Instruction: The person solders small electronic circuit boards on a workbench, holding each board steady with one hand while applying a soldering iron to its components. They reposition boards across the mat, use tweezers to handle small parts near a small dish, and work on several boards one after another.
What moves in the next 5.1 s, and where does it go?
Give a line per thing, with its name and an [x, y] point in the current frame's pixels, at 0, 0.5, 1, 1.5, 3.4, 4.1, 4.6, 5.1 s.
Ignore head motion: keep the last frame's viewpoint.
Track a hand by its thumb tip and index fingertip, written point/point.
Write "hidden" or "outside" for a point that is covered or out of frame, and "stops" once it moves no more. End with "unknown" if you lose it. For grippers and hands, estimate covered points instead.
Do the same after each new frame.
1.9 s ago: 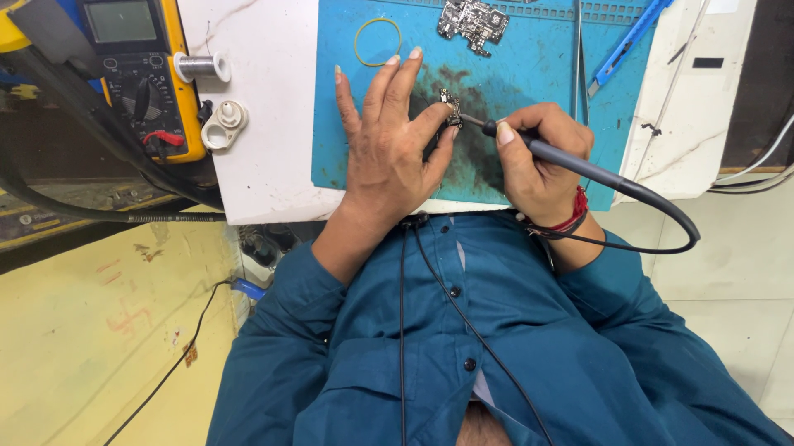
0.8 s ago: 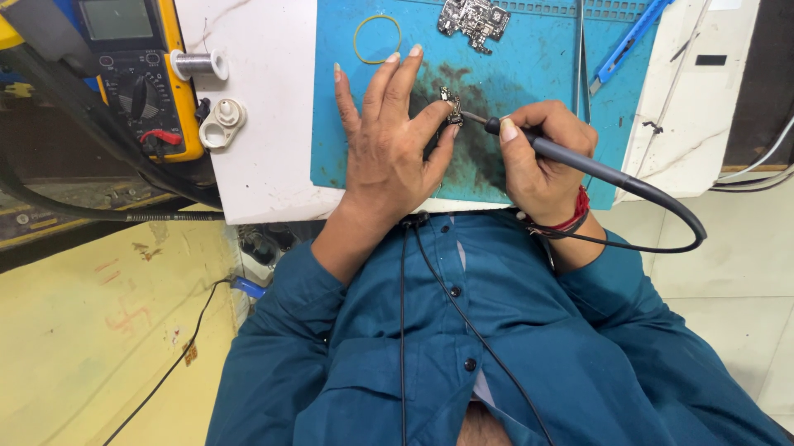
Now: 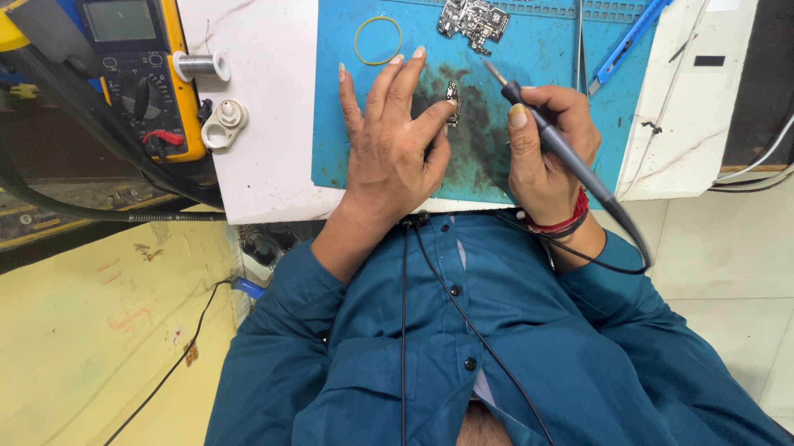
soldering iron: [555, 141] [563, 144] [582, 119] [589, 112] hidden hidden [370, 64] [548, 111]
metal tweezers: [579, 52] [579, 52] [579, 52] [560, 44] [372, 101] [357, 99] [217, 131] [296, 99]
left hand: [443, 131]/[449, 109] [450, 130]/[441, 105] [447, 133]/[439, 108] [454, 139]/[452, 106] [405, 106]/[406, 98] [395, 97]/[393, 82] [246, 119]/[233, 99] [322, 83]/[310, 75]
right hand: [516, 109]/[529, 99] [526, 107]/[534, 116] [559, 80]/[584, 63] [565, 68]/[585, 63] unknown

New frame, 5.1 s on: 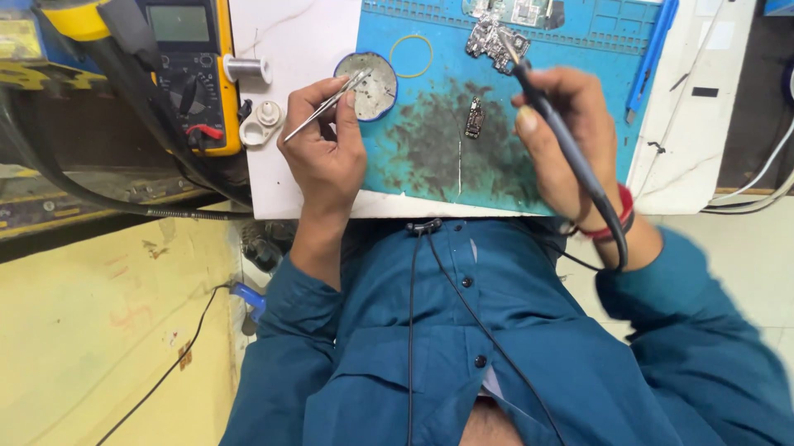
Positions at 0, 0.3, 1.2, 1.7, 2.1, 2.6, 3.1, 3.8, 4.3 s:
soldering iron: [558, 130] [540, 158] [532, 164] [531, 163] [568, 156] [560, 162] stops
metal tweezers: [326, 105] [325, 110] [327, 127] [320, 127] [370, 137] [329, 132] [330, 134] [354, 156] [359, 154]
left hand: [348, 93]/[338, 86] [350, 95]/[342, 89] [355, 112]/[346, 108] [348, 115]/[337, 111] [390, 131]/[380, 127] [353, 119]/[343, 114] [355, 121]/[346, 118] [374, 134]/[364, 128] [379, 131]/[373, 128]
right hand: [524, 116]/[537, 82] [517, 151]/[532, 124] [503, 151]/[521, 124] [504, 149]/[522, 124] [540, 145]/[540, 123] [526, 142]/[530, 126] stops

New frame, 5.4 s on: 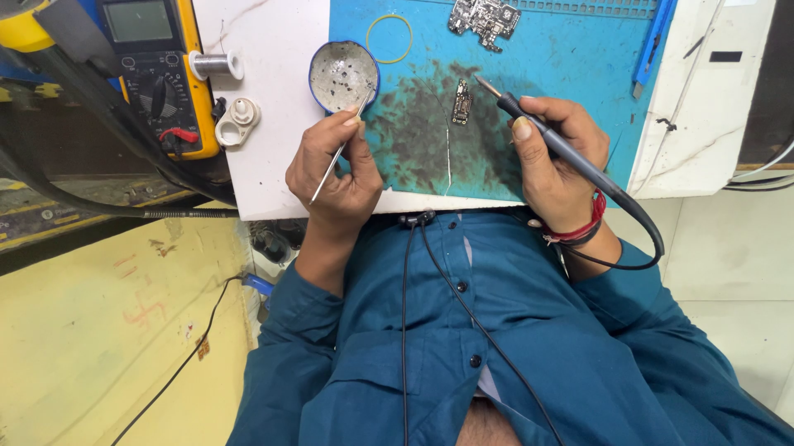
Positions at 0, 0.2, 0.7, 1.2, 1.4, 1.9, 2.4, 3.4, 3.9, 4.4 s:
soldering iron: [557, 144] [557, 144] [563, 141] [566, 149] [564, 149] [566, 154] [565, 157] [594, 129] [571, 150] [562, 160]
metal tweezers: [341, 146] [331, 145] [389, 121] [398, 113] [401, 112] [403, 112] [401, 114] [390, 125] [404, 120] [401, 120]
left hand: [360, 123]/[350, 122] [352, 123]/[341, 121] [423, 119]/[415, 112] [431, 109]/[427, 105] [433, 108]/[431, 104] [435, 107]/[431, 104] [432, 111]/[428, 108] [421, 120]/[419, 108] [434, 117]/[433, 108] [432, 117]/[428, 108]
right hand: [519, 123]/[526, 105] [518, 123]/[525, 105] [526, 118]/[532, 101] [530, 122]/[534, 113] [529, 123]/[534, 116] [529, 128]/[534, 122] [529, 129]/[534, 127] [560, 103]/[557, 103] [527, 122]/[530, 124] [519, 131]/[525, 132]

